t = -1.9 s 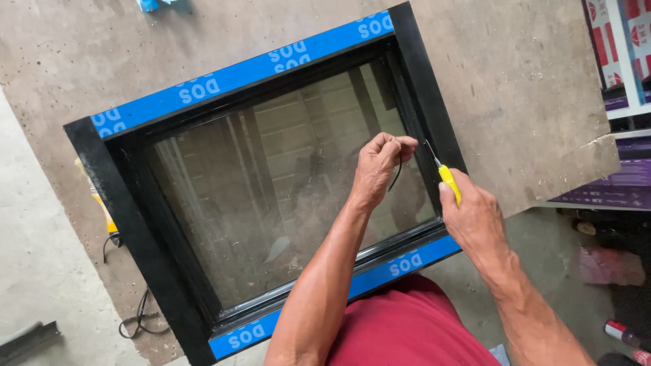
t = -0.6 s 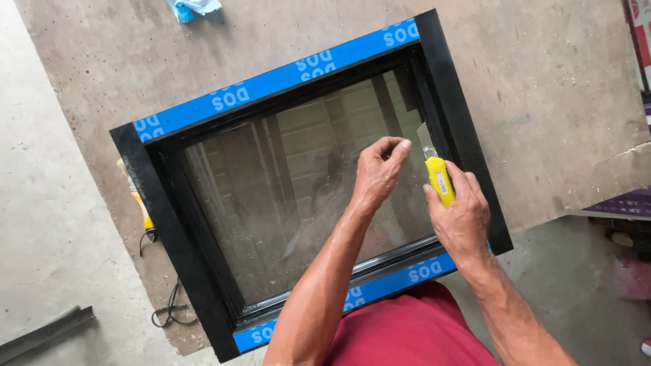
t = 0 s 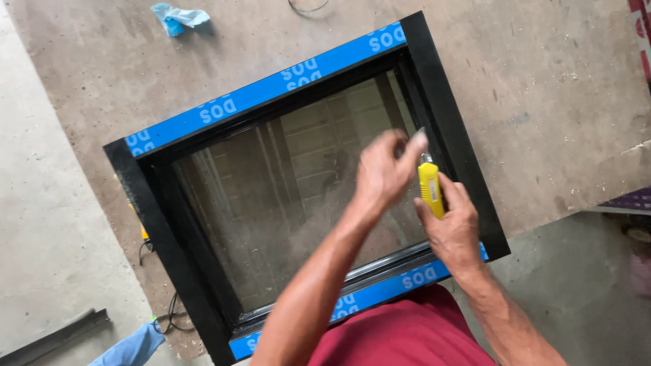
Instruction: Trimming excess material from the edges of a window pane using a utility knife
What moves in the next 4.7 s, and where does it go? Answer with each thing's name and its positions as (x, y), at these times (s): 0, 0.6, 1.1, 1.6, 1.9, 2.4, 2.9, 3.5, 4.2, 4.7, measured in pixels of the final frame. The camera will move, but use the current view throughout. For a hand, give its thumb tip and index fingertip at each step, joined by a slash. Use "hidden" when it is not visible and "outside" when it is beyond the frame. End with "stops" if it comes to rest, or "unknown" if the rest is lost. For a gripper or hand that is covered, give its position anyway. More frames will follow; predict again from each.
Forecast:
yellow utility knife: (429, 181) (396, 130) (395, 132) (402, 161) (407, 173) (413, 191) (417, 206) (453, 175) (440, 165) (441, 174)
left hand: (419, 131)/(404, 134) (398, 85)/(402, 94) (398, 87)/(391, 101) (412, 114)/(413, 123) (419, 130)/(419, 139) (424, 147)/(425, 158) (426, 162)/(420, 179) (420, 136)/(419, 134) (420, 131)/(425, 133) (427, 125)/(423, 134)
right hand: (419, 200)/(440, 172) (455, 162)/(475, 144) (452, 160)/(472, 142) (449, 161)/(470, 140) (449, 160)/(469, 140) (449, 161)/(469, 142) (450, 168)/(473, 148) (455, 191)/(460, 172) (442, 181)/(448, 167) (442, 191)/(450, 174)

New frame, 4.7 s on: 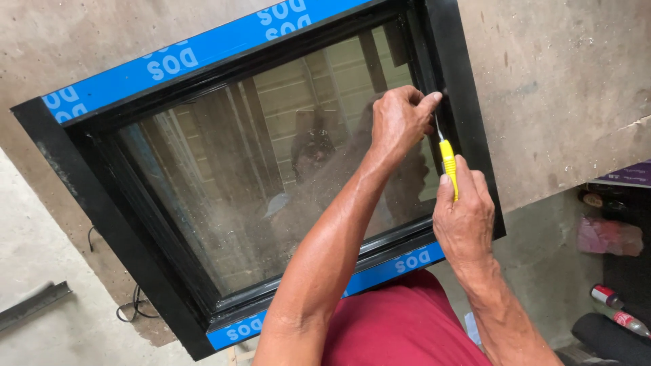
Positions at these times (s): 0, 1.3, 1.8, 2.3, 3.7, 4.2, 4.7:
yellow utility knife: (448, 157) (447, 156) (447, 161) (465, 179) (473, 176) (467, 174) (458, 175)
left hand: (436, 97)/(429, 108) (433, 98)/(429, 107) (433, 108)/(428, 111) (410, 83)/(408, 88) (390, 80)/(391, 87) (411, 35)/(404, 28) (384, 20)/(375, 31)
right hand: (448, 176)/(457, 157) (446, 177)/(454, 157) (449, 183)/(457, 162) (467, 199)/(471, 178) (478, 194)/(481, 175) (476, 194)/(473, 173) (466, 196)/(466, 175)

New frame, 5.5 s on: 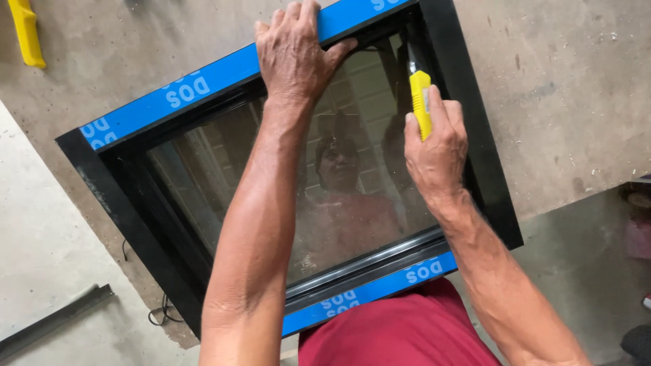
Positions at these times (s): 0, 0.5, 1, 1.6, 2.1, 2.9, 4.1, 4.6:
yellow utility knife: (419, 89) (413, 85) (431, 102) (432, 72) (394, 88) (349, 109) (372, 92) (383, 86)
left hand: (355, 38)/(316, 14) (354, 38)/(316, 1) (353, 38)/(311, 15) (341, 49)/(313, 20) (328, 55)/(312, 11) (297, 69)/(286, 46) (312, 64)/(297, 10) (298, 72)/(299, 16)
right hand: (412, 118)/(433, 87) (404, 113)/(426, 83) (425, 124)/(446, 97) (436, 88)/(437, 93) (396, 88)/(394, 67) (351, 105)/(351, 86) (371, 94)/(381, 72) (383, 87)/(380, 67)

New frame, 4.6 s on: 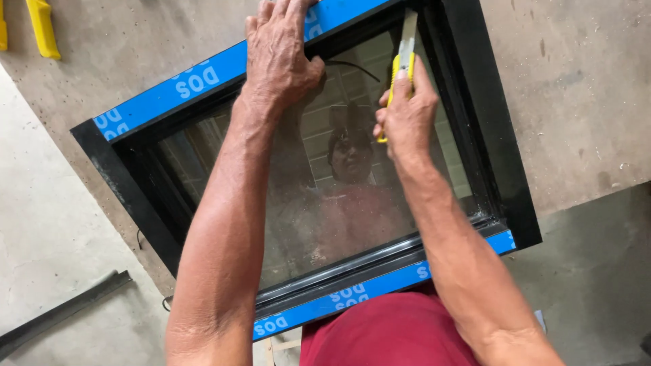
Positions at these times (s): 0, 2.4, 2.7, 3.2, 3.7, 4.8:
yellow utility knife: (402, 73) outside (449, 8) (448, 11) (448, 14) (469, 24)
left hand: (313, 60)/(315, 1) (403, 34)/(405, 18) (395, 38)/(400, 15) (364, 35)/(365, 37) (396, 31)/(399, 15) (404, 28)/(408, 16)
right hand: (402, 75)/(399, 54) outside (484, 7)/(473, 7) unknown

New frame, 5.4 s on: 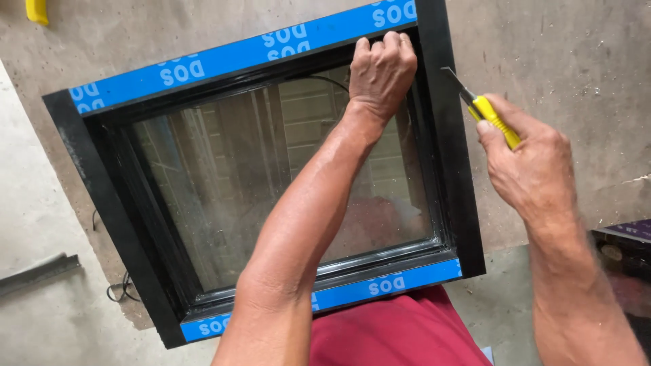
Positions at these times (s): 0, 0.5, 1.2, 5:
yellow utility knife: (488, 114) (519, 171) (503, 167) hidden
curved black rubber strip: (325, 79) (325, 79) hidden (298, 102)
left hand: (392, 41)/(398, 55) (397, 40)/(401, 54) (358, 66)/(360, 65) (330, 142)/(330, 139)
right hand: (484, 125)/(487, 94) (515, 178)/(522, 153) (501, 174)/(507, 150) unknown

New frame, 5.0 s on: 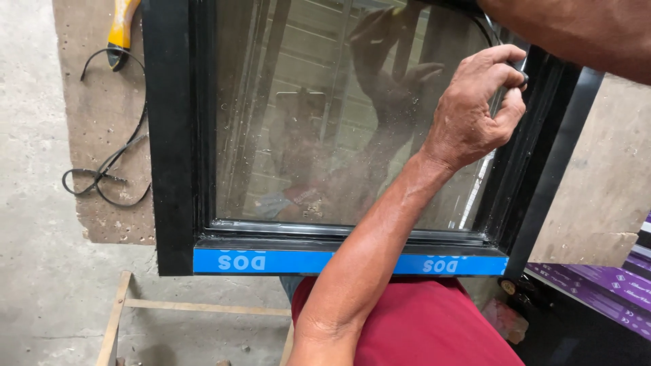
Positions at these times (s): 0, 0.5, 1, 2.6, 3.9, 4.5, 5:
yellow utility knife: hidden hidden (516, 1) (414, 155) hidden (531, 44) (483, 118)
curved black rubber strip: (486, 30) (481, 23) (468, 40) (492, 21) (492, 21) (492, 21) hidden
long black rubber strip: hidden hidden hidden (332, 113) (262, 153) stops
left hand: (514, 90)/(522, 86) (491, 76)/(500, 74) (473, 85)/(477, 82) outside (194, 45)/(158, 61) (358, 42)/(355, 45) (481, 79)/(467, 90)

